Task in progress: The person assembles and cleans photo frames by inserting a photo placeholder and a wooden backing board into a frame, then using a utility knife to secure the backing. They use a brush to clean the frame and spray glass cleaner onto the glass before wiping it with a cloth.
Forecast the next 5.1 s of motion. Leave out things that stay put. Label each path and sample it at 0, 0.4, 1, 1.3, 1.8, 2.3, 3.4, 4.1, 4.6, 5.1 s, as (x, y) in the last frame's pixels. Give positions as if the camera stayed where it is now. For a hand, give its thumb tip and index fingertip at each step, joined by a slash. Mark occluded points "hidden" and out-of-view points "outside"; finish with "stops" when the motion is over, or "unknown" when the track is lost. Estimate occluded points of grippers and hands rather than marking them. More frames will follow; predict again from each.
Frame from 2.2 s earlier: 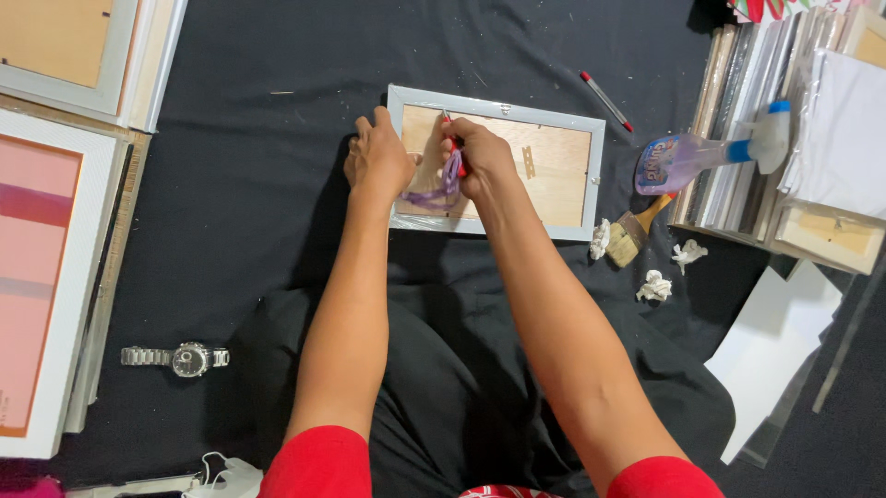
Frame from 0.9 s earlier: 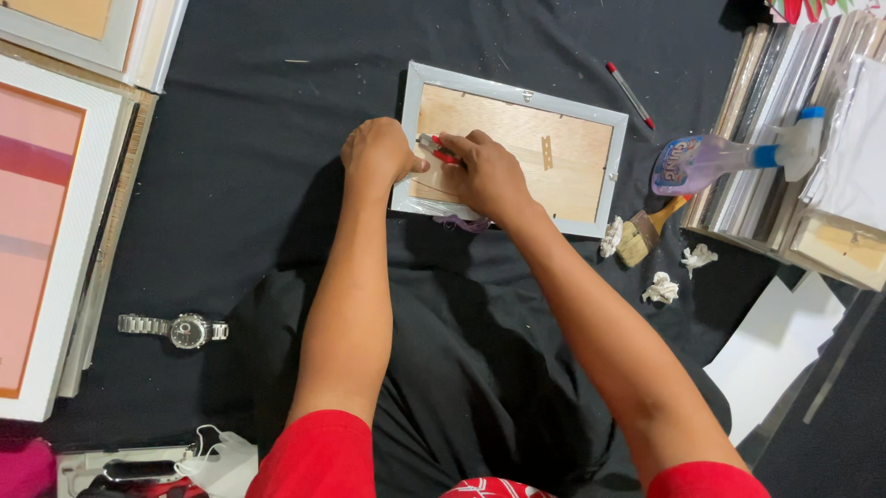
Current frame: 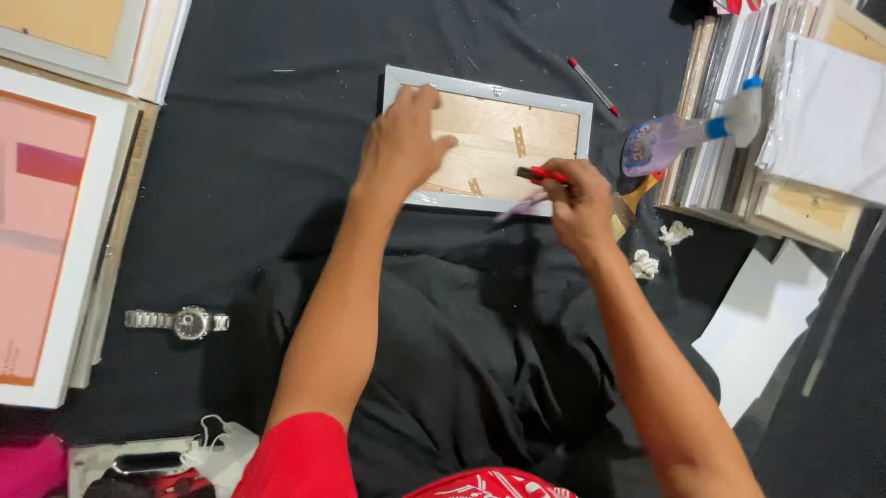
gray photo frame with plywood backing: (485, 142) (490, 143) (489, 145) (490, 146) (488, 147) (481, 151) (485, 153) (476, 151) (475, 151) (475, 159)
red utility knife with purple cord: (547, 176) (514, 188) (495, 164) (496, 166) (492, 172) (609, 201) (573, 191) (717, 367) outside outside
left hand: (452, 143)/(433, 110) (443, 234)/(435, 193) (441, 213)/(438, 184) (445, 213)/(438, 183) (447, 214)/(439, 188) (433, 212)/(431, 188) (523, 226)/(522, 203) (513, 220)/(511, 203) (510, 209)/(509, 197) (538, 252)/(516, 198)
right hand: (545, 180)/(539, 171) (497, 193)/(510, 182) (463, 180)/(463, 174) (464, 180)/(463, 174) (458, 186)/(463, 180) (565, 198)/(579, 193) (538, 202)/(546, 195) (706, 355)/(711, 349) (766, 485)/(743, 475) (783, 419)/(759, 419)

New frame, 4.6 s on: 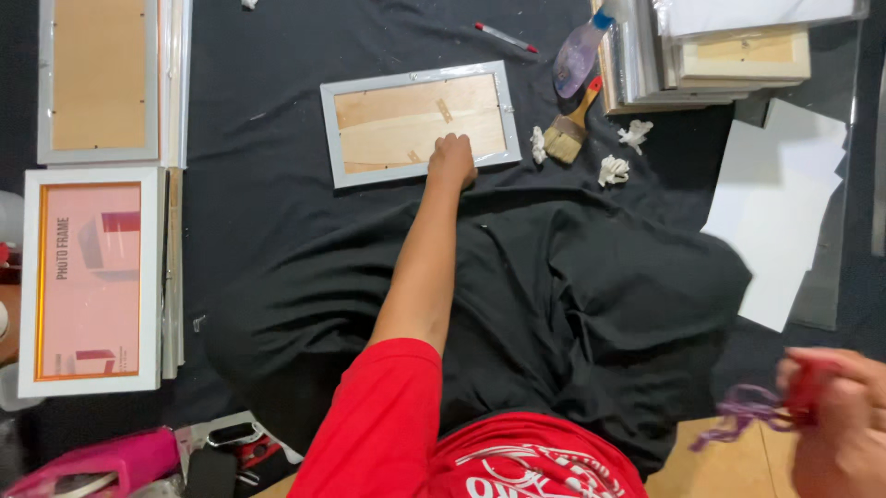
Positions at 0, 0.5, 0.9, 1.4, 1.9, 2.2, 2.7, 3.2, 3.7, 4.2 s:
gray photo frame with plywood backing: (421, 125) (418, 128) (416, 108) (423, 114) stops
red utility knife with purple cord: (810, 387) (744, 364) (493, 60) (473, 136) (473, 122) (466, 114) (467, 116) (464, 111) stops
left hand: (469, 163)/(466, 153) (500, 188)/(465, 149) (415, 105)/(380, 75) (426, 106)/(423, 81) (430, 121)/(444, 88) (437, 118)/(444, 85) (446, 121)/(447, 86) (450, 113)/(446, 93) (451, 114)/(449, 96) (452, 120)/(445, 105)
right hand: (820, 345)/(795, 345) (725, 233)/(713, 246) (498, 34)/(490, 44) (482, 123)/(477, 134) (483, 111)/(475, 124) (484, 108)/(473, 117) stops

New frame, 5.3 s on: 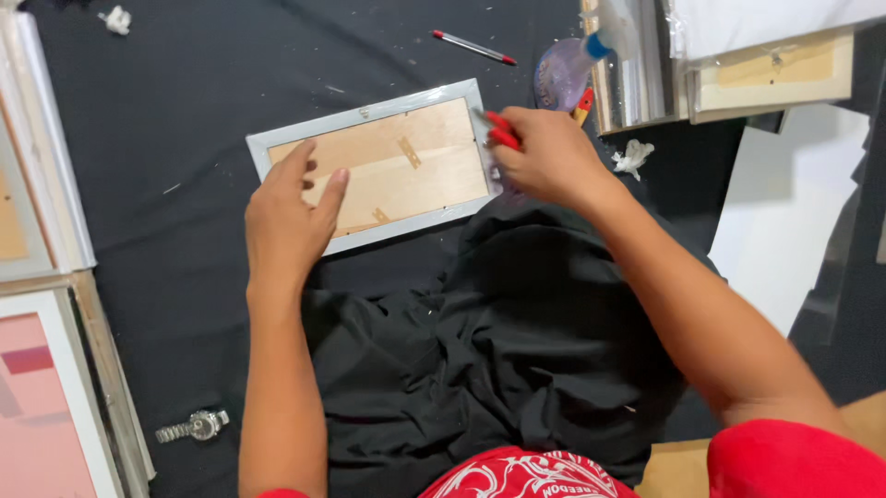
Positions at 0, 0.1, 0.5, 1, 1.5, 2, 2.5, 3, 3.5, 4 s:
red utility knife with purple cord: (505, 133) (501, 131) (460, 139) (453, 132) (458, 133) (506, 136) (499, 143) stops
left hand: (346, 176)/(316, 147) (314, 186)/(286, 165) (302, 200)/(265, 205) (294, 203)/(272, 208) (292, 200)/(273, 207) (286, 195)/(274, 204) stops
right hand: (488, 153)/(496, 147) (496, 144)/(504, 140) (475, 147)/(498, 146) (485, 143)/(497, 134) (484, 141)/(496, 130) (514, 134)/(528, 124) (490, 153)/(486, 145) (488, 156)/(488, 151) (483, 152)/(491, 157) (457, 157)/(485, 159)

